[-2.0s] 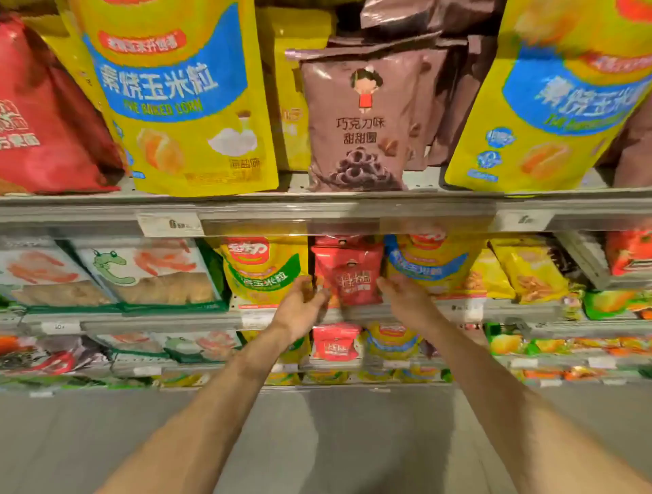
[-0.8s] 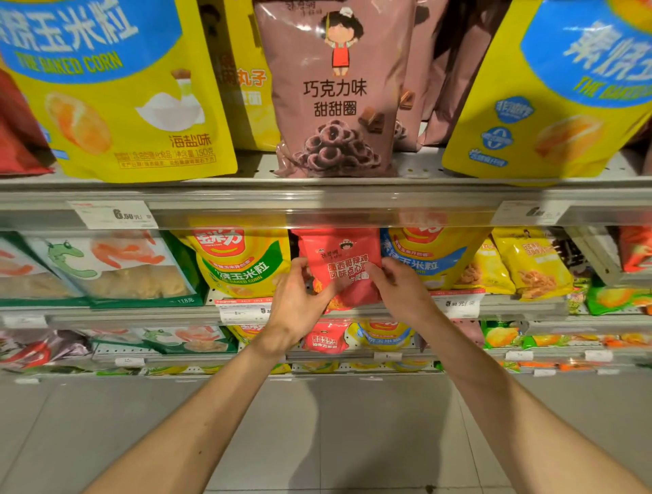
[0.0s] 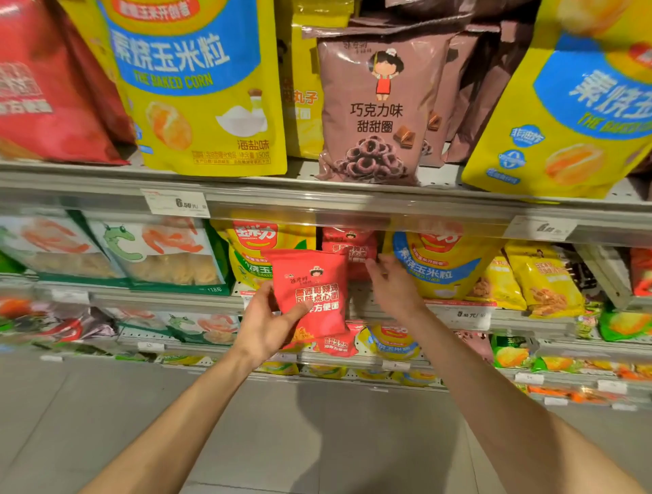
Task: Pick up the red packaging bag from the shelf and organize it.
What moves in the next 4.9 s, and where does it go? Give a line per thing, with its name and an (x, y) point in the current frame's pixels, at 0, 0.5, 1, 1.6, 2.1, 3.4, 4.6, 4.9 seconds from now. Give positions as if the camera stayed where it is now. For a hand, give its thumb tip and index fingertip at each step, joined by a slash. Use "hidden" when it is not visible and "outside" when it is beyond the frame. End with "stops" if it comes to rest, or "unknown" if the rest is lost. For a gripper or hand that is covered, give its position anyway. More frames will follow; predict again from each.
red snack bag: (309, 295) (275, 288) (271, 291) (282, 297) (265, 283) outside outside outside
red snack bag: (350, 252) (347, 255) (360, 269) (349, 298) (318, 311) hidden outside outside
left hand: (310, 305)/(294, 287) (278, 294)/(260, 278) (273, 298)/(258, 282) (293, 290)/(296, 288) (316, 290)/(287, 268) outside outside outside
right hand: (367, 257)/(375, 257) (349, 250)/(369, 252) (367, 255)/(378, 254) (362, 278)/(355, 277) (337, 280)/(335, 276) outside outside outside

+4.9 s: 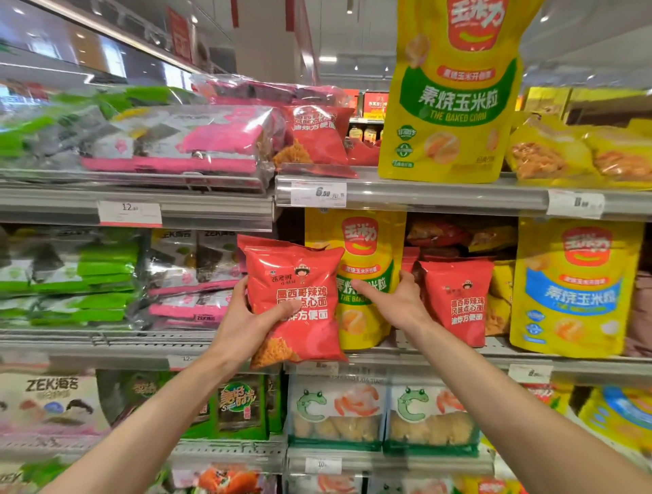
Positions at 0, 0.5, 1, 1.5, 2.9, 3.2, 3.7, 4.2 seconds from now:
red snack bag: (260, 267) (244, 272) (232, 278) hidden (305, 294) (314, 293) (314, 296) (319, 293)
red snack bag: (297, 304) (284, 310) (270, 316) (327, 298) (373, 301) (395, 303) (399, 305) (406, 296)
yellow baked corn pouch with green band: (359, 277) (351, 279) (374, 293) (418, 301) (468, 316) (496, 315) (485, 308) (494, 308)
left hand: (300, 304)/(264, 274) (288, 309)/(250, 280) (275, 318)/(242, 284) (328, 304)/(300, 275) (370, 300)/(342, 291) (390, 303)/(348, 259) (384, 321)/(370, 276) (401, 308)/(384, 267)
right hand: (353, 278)/(397, 268) (357, 278)/(371, 267) (389, 283)/(392, 279) (432, 295)/(436, 285) (485, 311)/(489, 302) (512, 312)/(516, 316) (503, 309)/(503, 308) (512, 306)/(511, 298)

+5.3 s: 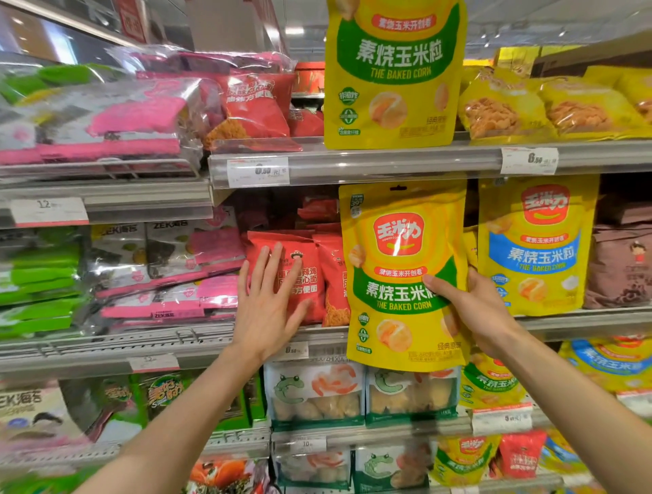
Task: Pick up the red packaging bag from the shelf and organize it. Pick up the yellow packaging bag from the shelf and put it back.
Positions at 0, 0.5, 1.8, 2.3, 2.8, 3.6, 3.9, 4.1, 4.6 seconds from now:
yellow baked corn pouch with green band: (405, 277) (392, 318) outside outside (645, 423) (591, 379) (589, 368) (592, 364) (563, 361)
left hand: (307, 296)/(296, 257) (364, 331)/(341, 299) outside outside outside/(634, 407) (538, 375)/(550, 346) (548, 367)/(550, 346) (534, 372)/(536, 354) (546, 380)/(546, 353)
right hand: (425, 276)/(431, 264) (415, 321)/(418, 317) outside outside outside (620, 382)/(606, 369) (610, 368)/(608, 361) (614, 363)/(612, 356) (573, 356)/(578, 352)

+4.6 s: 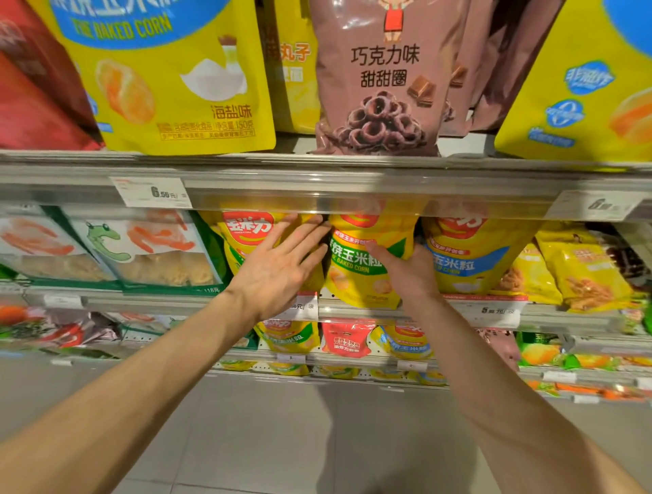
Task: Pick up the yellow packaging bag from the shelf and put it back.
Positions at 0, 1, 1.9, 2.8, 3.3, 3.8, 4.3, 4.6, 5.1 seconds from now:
yellow baked corn pouch with blue band: (158, 36) (158, 36) (158, 36) (158, 36) (158, 36) (170, 9) (178, 7) (177, 6) (175, 38)
left hand: (297, 270)/(322, 235) (284, 289)/(294, 231) (284, 282)/(284, 219) (305, 256)/(274, 204) (177, 171)/(141, 118) (81, 21)/outside (81, 12)/outside (76, 1)/outside outside/(59, 25)
right hand: (367, 244)/(375, 239) (377, 246)/(381, 231) (396, 223)/(396, 224) (386, 255)/(420, 233) (389, 197)/(399, 193) outside outside outside outside

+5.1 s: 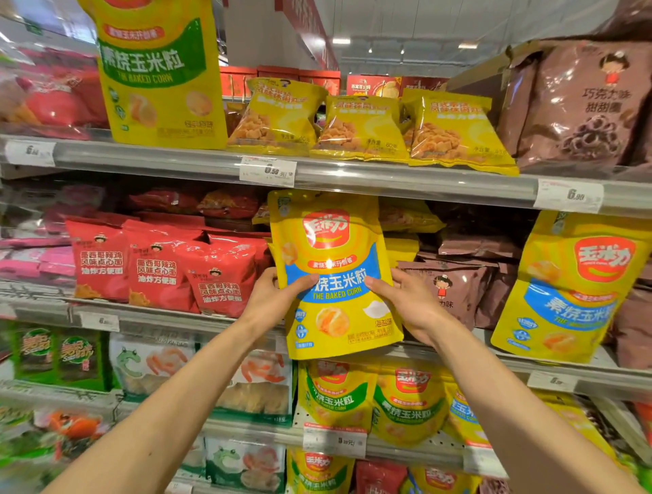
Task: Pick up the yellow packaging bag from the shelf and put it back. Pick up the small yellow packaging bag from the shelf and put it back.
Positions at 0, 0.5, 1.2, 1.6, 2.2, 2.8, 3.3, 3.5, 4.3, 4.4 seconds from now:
yellow baked corn pouch with blue band: (333, 275) (322, 320) (464, 443) (568, 481) outside (526, 488) (517, 483) stops
small yellow snack bags: (576, 428) (576, 428) (576, 428) (576, 428) (576, 428) (558, 418) (536, 419) stops
left hand: (314, 276)/(297, 275) (309, 325)/(302, 310) (466, 461)/(450, 437) outside/(565, 475) outside/(525, 483) outside/(510, 477) (523, 492)/(498, 473) (522, 491)/(493, 471) stops
right hand: (367, 281)/(364, 275) (360, 334)/(355, 321) (519, 477)/(502, 453) outside/(601, 490) (567, 436)/(577, 426) (565, 422)/(583, 418) (541, 395)/(537, 406) (533, 402)/(539, 410) (542, 404)/(534, 404) (543, 404)/(535, 405)

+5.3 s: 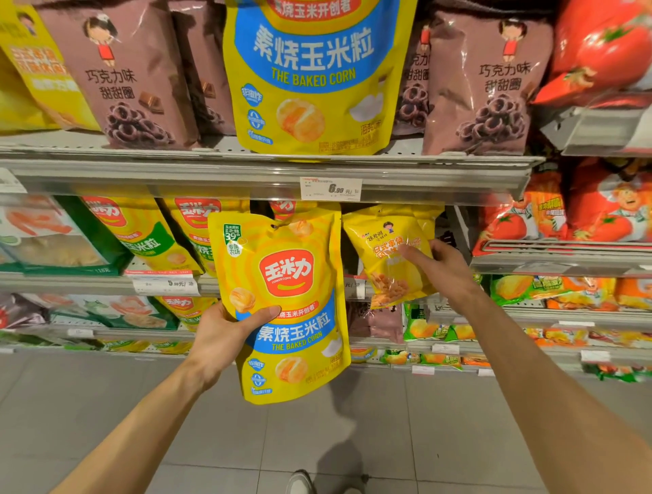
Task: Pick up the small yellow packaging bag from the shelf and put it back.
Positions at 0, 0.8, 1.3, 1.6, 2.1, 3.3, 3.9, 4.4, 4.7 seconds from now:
yellow baked corn pouch with blue band: (285, 306) (384, 280) (405, 266) (406, 238) (394, 227) (392, 232) (397, 218) (397, 218) hidden
small yellow snack bags: (394, 255) (576, 351) (580, 342) (557, 306) (505, 272) (506, 282) (527, 296) (540, 345) hidden
left hand: (275, 310)/(266, 296) (378, 287)/(365, 274) (398, 266)/(383, 258) (391, 228)/(375, 237) (377, 216)/(362, 229) (381, 233)/(358, 223) (422, 282)/(420, 276) (388, 277)/(375, 260) (307, 268)/(305, 241)
right hand: (399, 240)/(406, 253) (506, 312)/(539, 334) (505, 322)/(534, 338) (492, 305)/(514, 322) (465, 293)/(480, 294) (466, 294)/(473, 299) (447, 290)/(467, 292) (430, 278)/(457, 258) (365, 280)/(407, 245)

